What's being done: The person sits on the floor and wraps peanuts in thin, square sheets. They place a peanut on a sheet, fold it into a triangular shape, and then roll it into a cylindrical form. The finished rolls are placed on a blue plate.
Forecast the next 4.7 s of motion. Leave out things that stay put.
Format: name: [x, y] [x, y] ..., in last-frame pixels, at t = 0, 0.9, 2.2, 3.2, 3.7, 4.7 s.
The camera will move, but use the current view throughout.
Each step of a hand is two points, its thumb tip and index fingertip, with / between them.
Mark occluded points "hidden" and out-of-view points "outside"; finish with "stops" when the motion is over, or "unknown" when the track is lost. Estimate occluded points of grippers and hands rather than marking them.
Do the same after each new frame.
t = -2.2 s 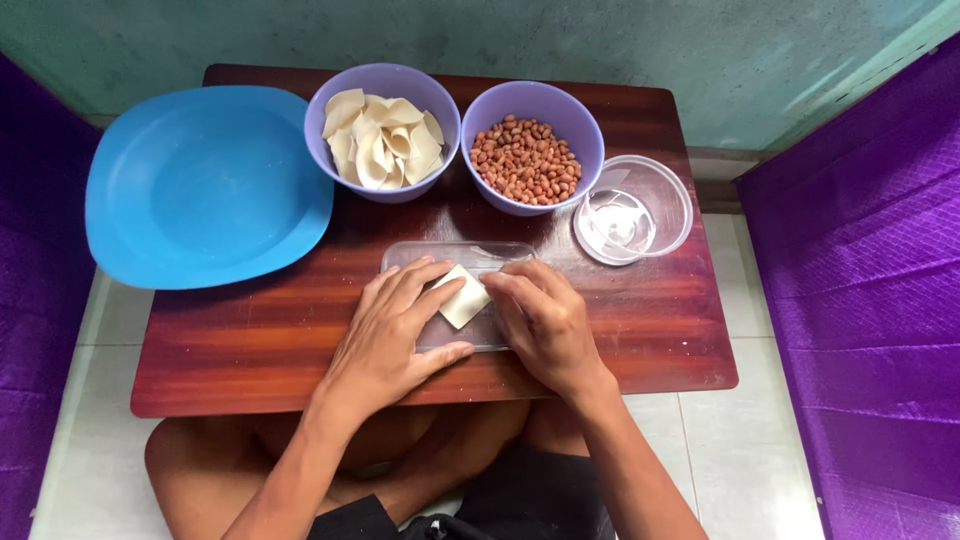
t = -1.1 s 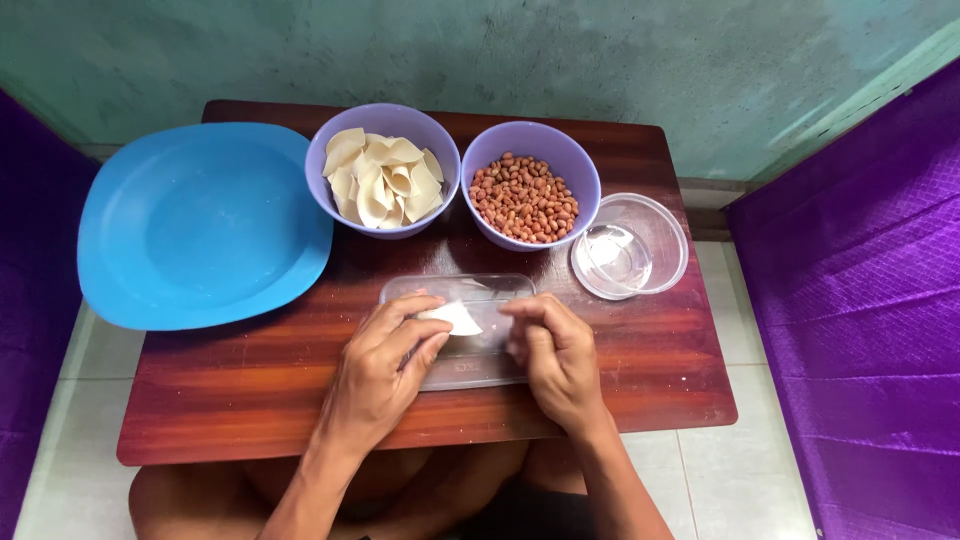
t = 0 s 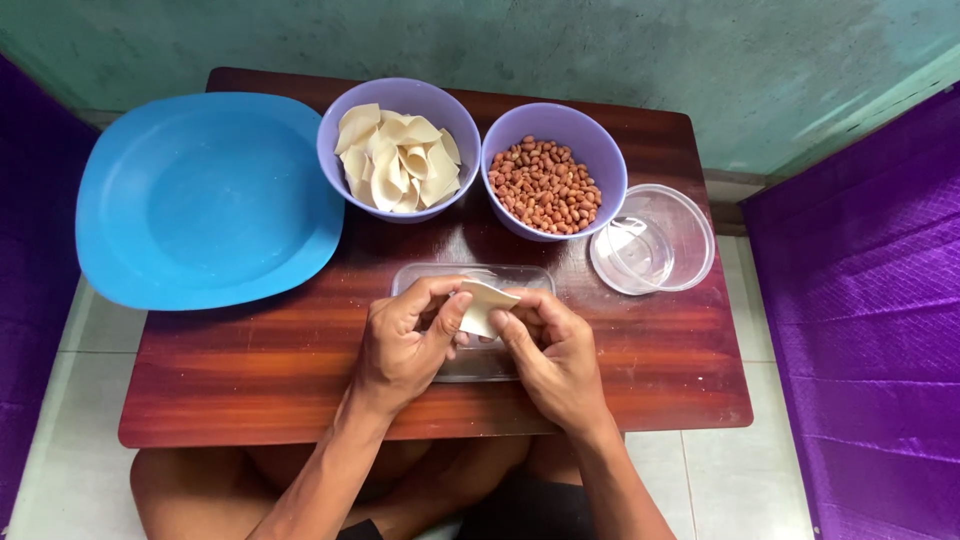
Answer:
square cream dough wrapper: [485, 307] [482, 326] [457, 321] [472, 315] stops
left hand: [466, 299]/[475, 290] [478, 309]/[479, 304] [390, 278]/[414, 323] [462, 342]/[468, 293] [484, 345]/[467, 290] [478, 333]/[467, 290]
right hand: [497, 317]/[492, 301] [493, 321]/[506, 284] [510, 299]/[519, 274] [499, 325]/[495, 303] [576, 321]/[555, 288] [553, 290]/[532, 300]

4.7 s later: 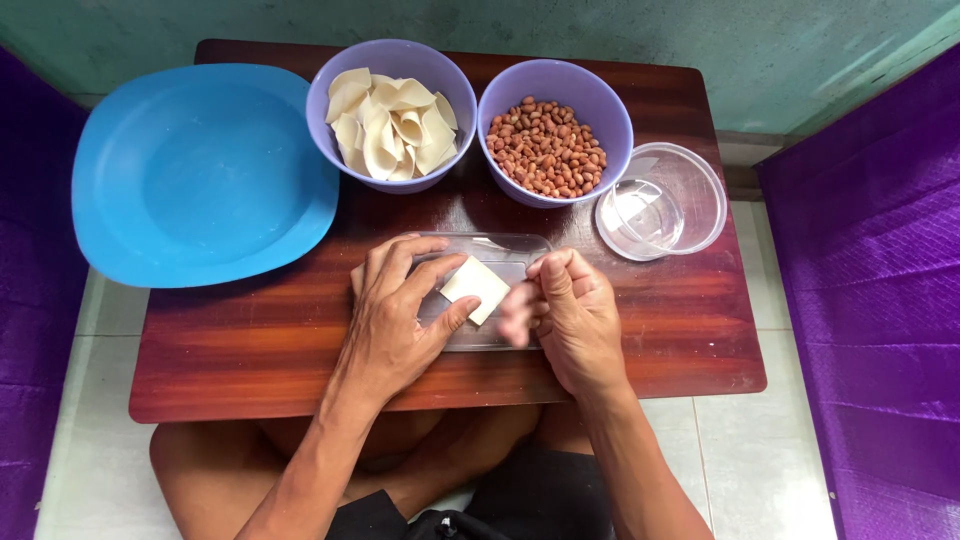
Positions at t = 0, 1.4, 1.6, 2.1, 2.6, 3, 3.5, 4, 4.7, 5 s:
reddish peanut: hidden [521, 275] [513, 278] [481, 290] hidden hidden hidden hidden hidden hidden
left hand: [476, 303]/[464, 260] [475, 297]/[464, 259] [472, 297]/[461, 260] [480, 326]/[473, 292] [474, 322]/[476, 292] [475, 311]/[478, 288] [472, 315]/[480, 286] [473, 311]/[481, 288] [474, 306]/[480, 301] [472, 302]/[481, 299]
right hand: [553, 257]/[532, 268] [531, 271]/[510, 268] [527, 275]/[511, 267] [491, 301]/[483, 297] [479, 305]/[475, 307] [486, 315]/[474, 306] [486, 305]/[478, 301] [485, 309]/[480, 303] [491, 307]/[490, 306] [496, 302]/[491, 298]

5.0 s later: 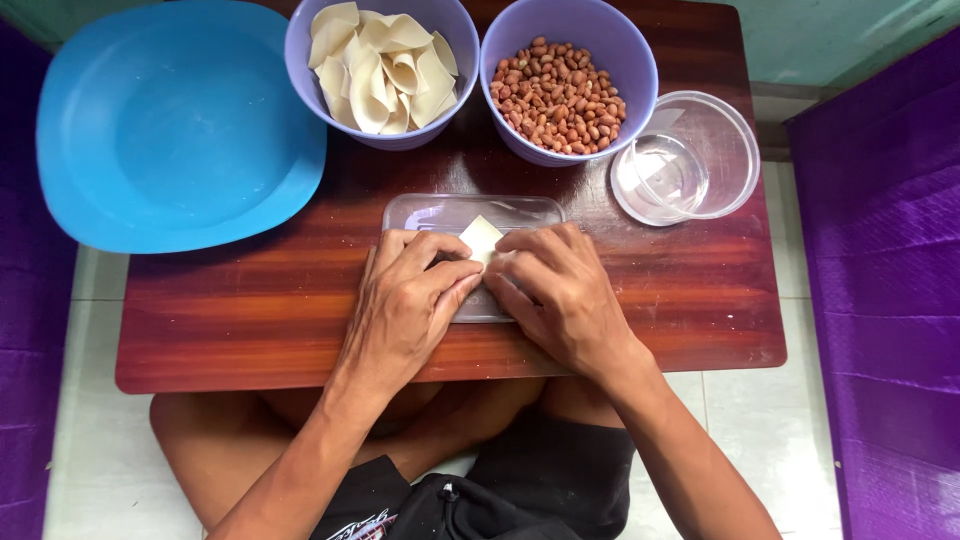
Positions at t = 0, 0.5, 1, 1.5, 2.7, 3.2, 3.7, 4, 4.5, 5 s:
left hand: [473, 275]/[482, 273] [472, 282]/[478, 277] [476, 277]/[483, 270] [479, 272]/[479, 269] [474, 274]/[475, 265] [470, 267]/[473, 260] [470, 258]/[472, 254] [469, 257]/[474, 250] [465, 255]/[473, 244] [464, 253]/[470, 237]
right hand: [499, 276]/[494, 272] [499, 280]/[486, 275] [502, 276]/[487, 250] [499, 279]/[493, 248] [487, 269]/[490, 262] [490, 259]/[488, 254] [487, 256]/[487, 249] [491, 250]/[487, 244] [487, 242]/[488, 239] [484, 234]/[486, 235]

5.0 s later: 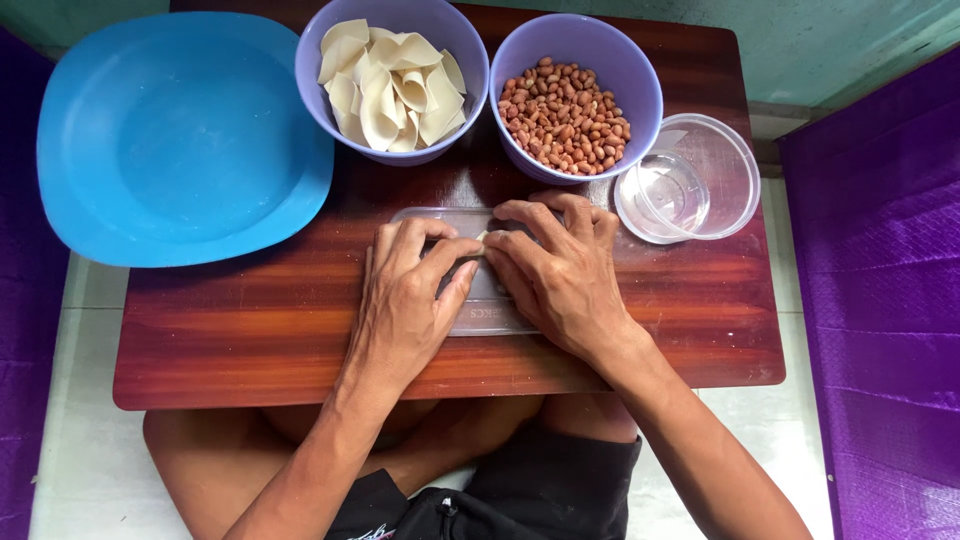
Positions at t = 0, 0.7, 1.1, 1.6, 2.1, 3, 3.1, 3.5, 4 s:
square cream dough wrapper: [482, 243] [484, 251] [481, 274] [492, 297] [514, 298] [638, 248] [635, 247] [634, 249] [612, 255]
left hand: [471, 266]/[477, 250] [459, 266]/[462, 253] [487, 308]/[501, 295] [501, 287]/[510, 291] [528, 294]/[526, 300] [640, 240]/[637, 255] [638, 239]/[635, 254] [638, 242]/[635, 257] [616, 253]/[622, 273]
right hand: [492, 248]/[493, 249] [500, 261]/[500, 251] [499, 290]/[503, 276] [542, 290]/[532, 256] [549, 290]/[545, 257] [647, 248]/[686, 218] [645, 248]/[681, 222] [645, 252]/[679, 227] [675, 258]/[711, 220]

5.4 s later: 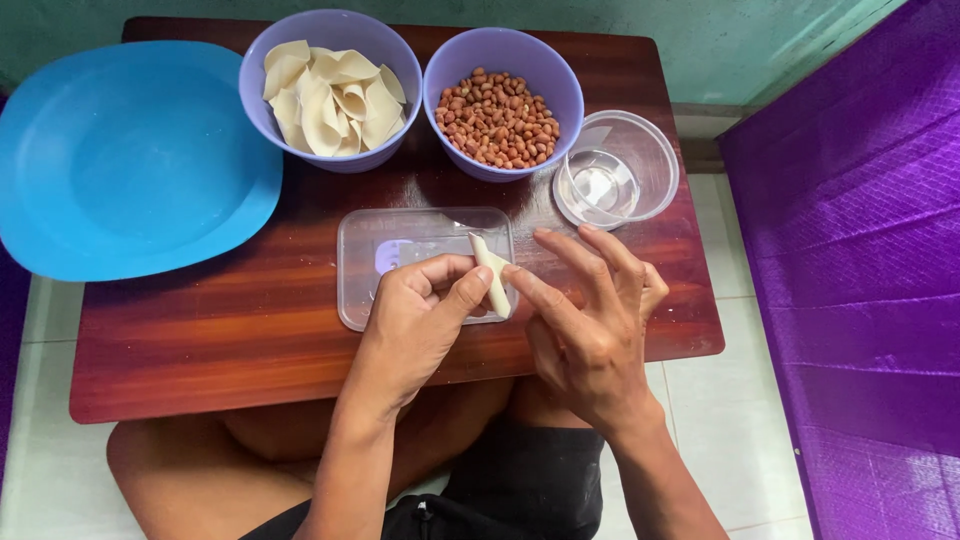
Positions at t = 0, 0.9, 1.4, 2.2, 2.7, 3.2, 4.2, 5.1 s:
square cream dough wrapper: [490, 273] [483, 278] [489, 288] [487, 285] [478, 278] [463, 277] [212, 183] [230, 204]
left hand: [490, 268]/[509, 288] [487, 269]/[498, 278] [495, 281]/[505, 289] [497, 276]/[504, 282] [489, 272]/[489, 279] [474, 273]/[475, 275] [196, 187]/[209, 189] [210, 210]/[218, 206]
right hand: [542, 294]/[508, 273] [533, 280]/[538, 233] [512, 272]/[535, 214] [554, 283]/[589, 225] [536, 302]/[583, 239] [522, 299]/[561, 238] [248, 197]/[171, 103] [241, 202]/[156, 113]

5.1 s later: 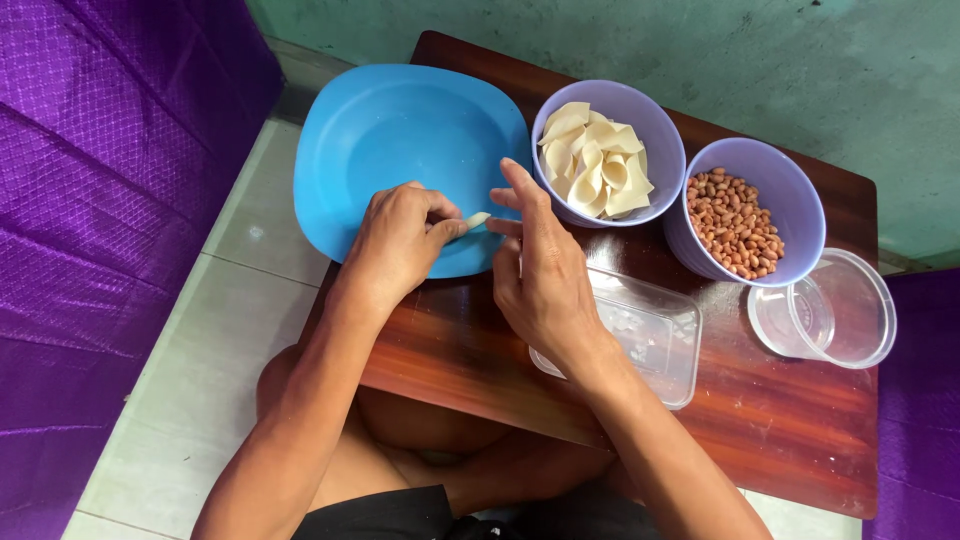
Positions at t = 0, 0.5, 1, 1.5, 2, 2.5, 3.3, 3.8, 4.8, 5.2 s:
left hand: [458, 226]/[464, 224] [458, 231]/[462, 223] [451, 220]/[459, 228] [524, 262]/[530, 268] [635, 355]/[643, 316] [658, 374]/[661, 324] [660, 267]/[671, 255] [589, 181]/[577, 171] [665, 296]/[671, 253] [670, 297]/[682, 262]
right hand: [518, 242]/[506, 158] [509, 241]/[496, 163] [513, 243]/[500, 167] [660, 325]/[680, 270] [706, 366]/[735, 358] [755, 387]/[732, 432] [683, 305]/[682, 327] [647, 248]/[643, 248] [683, 326]/[743, 290] [668, 330]/[736, 296]

